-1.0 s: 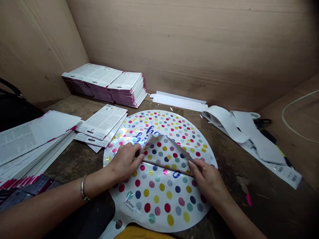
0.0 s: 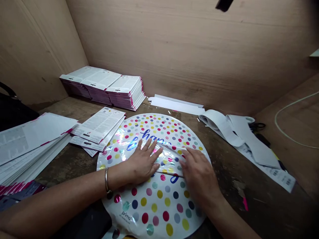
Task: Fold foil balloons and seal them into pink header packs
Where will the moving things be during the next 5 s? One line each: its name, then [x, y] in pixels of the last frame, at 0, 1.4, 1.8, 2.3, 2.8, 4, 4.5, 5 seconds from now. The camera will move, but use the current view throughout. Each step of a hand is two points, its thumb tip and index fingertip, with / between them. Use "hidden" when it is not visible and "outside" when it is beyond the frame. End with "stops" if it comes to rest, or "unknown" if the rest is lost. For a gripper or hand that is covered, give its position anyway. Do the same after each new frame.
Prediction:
polka-dot birthday foil balloon: [167, 161] [164, 181] [168, 158] [162, 153] [165, 154] [180, 163] [199, 171] [220, 180]
white and pink header pack: [35, 136] [35, 136] [35, 136] [35, 136] [35, 136] [35, 136] outside [161, 178]
right hand: [178, 163]/[176, 155] [181, 189]/[167, 170] [176, 172]/[173, 175] [176, 160]/[177, 162] [177, 170]/[167, 152] [179, 168]/[182, 141] unknown

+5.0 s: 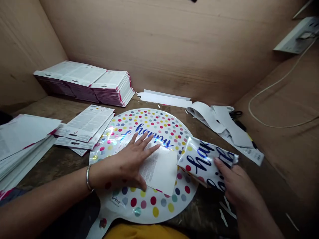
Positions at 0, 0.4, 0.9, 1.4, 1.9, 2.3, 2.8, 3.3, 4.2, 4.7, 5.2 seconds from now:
polka-dot birthday foil balloon: [205, 163] [167, 170] [160, 173] [179, 170] [164, 165] [197, 156] [180, 167] hidden hidden hidden hidden
white and pink header pack: [152, 166] [134, 150] [133, 151] [146, 157] [136, 152] [153, 157] [154, 160] [161, 169] [163, 155] stops
left hand: [145, 191]/[159, 148] [151, 179]/[160, 146] [153, 177]/[159, 145] [154, 182]/[159, 145] [153, 177]/[160, 145] [154, 183]/[162, 142] [156, 186]/[166, 145] [153, 196]/[173, 160] [155, 170]/[159, 162] [155, 170]/[159, 161] unknown
right hand: [210, 155]/[208, 151] [175, 160]/[171, 156] [174, 161]/[170, 158] [187, 161]/[184, 155] [171, 155]/[168, 151] [196, 152]/[194, 147] [182, 157]/[181, 159] [183, 163]/[178, 161] [164, 164]/[163, 168] [164, 168]/[159, 171] [164, 169]/[158, 167]

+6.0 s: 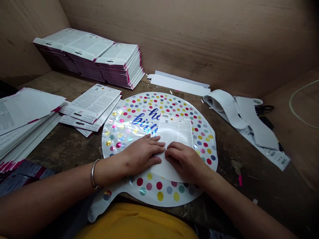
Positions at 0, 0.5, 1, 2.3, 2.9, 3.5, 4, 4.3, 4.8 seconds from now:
polka-dot birthday foil balloon: [159, 146] [159, 146] [159, 146] [159, 146] [159, 146] [159, 146] [159, 146] [159, 146] [168, 150]
white and pink header pack: [175, 145] [174, 146] [176, 145] [175, 140] [181, 131] [179, 136] [124, 109] [92, 103] [90, 97]
left hand: [160, 160]/[167, 151] [161, 160]/[168, 150] [160, 159]/[167, 150] [162, 155]/[166, 131] [180, 156]/[174, 143] [179, 163]/[177, 148] [101, 114]/[96, 100] [75, 113]/[72, 102] [140, 154]/[148, 140]
right hand: [166, 156]/[164, 159] [188, 158]/[182, 144] [207, 190]/[203, 168] [188, 154]/[196, 161] [195, 165]/[197, 148] [189, 171]/[185, 169] unknown

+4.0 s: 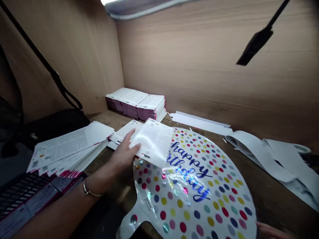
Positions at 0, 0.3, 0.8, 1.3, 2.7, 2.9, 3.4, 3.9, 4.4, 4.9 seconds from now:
polka-dot birthday foil balloon: [192, 183] [192, 183] [192, 186] [211, 177] [206, 164] [206, 164] [198, 161] [203, 162] [206, 164] [212, 167]
white and pink header pack: [154, 141] [130, 133] [131, 130] stops
left hand: [140, 145]/[137, 133] [121, 140]/[119, 132] [165, 186]/[172, 173] [169, 202]/[185, 184] [167, 147]/[161, 149] [165, 146]/[159, 147] [208, 207]/[213, 186] [204, 205]/[210, 185] [181, 175]/[181, 158] [201, 184]/[202, 180]

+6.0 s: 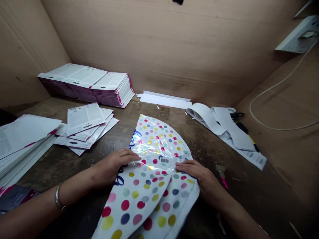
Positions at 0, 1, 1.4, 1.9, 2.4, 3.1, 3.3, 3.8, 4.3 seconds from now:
polka-dot birthday foil balloon: [152, 176] [158, 145] [161, 143] [161, 143] [162, 142] [161, 144] [158, 143] [168, 144] [158, 167]
left hand: [132, 173]/[141, 164] [133, 149]/[137, 146] [159, 148]/[160, 137] unknown
right hand: [184, 177]/[175, 167] [182, 150]/[185, 157] [182, 150]/[185, 155] [178, 154]/[182, 143] [168, 158]/[166, 146] [169, 160]/[166, 147] [173, 155]/[172, 141] [195, 154]/[188, 150] [186, 189]/[176, 182]

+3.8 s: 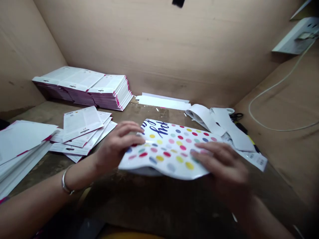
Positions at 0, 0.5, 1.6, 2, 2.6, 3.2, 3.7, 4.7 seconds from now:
polka-dot birthday foil balloon: [169, 149] [159, 172] [162, 172] [162, 171] [162, 170] [167, 161] [169, 160] [172, 165]
left hand: [141, 149]/[146, 144] [127, 172]/[133, 174] [135, 177]/[142, 178] [135, 175]/[142, 177] [132, 174]/[139, 175] [135, 157]/[136, 154] [146, 154]/[151, 147] unknown
right hand: [197, 159]/[190, 155] [188, 195]/[178, 188] [185, 151]/[188, 140] [193, 159]/[196, 145] [184, 191]/[171, 182] [177, 161]/[179, 167] [177, 161]/[179, 165] [167, 148]/[168, 147]

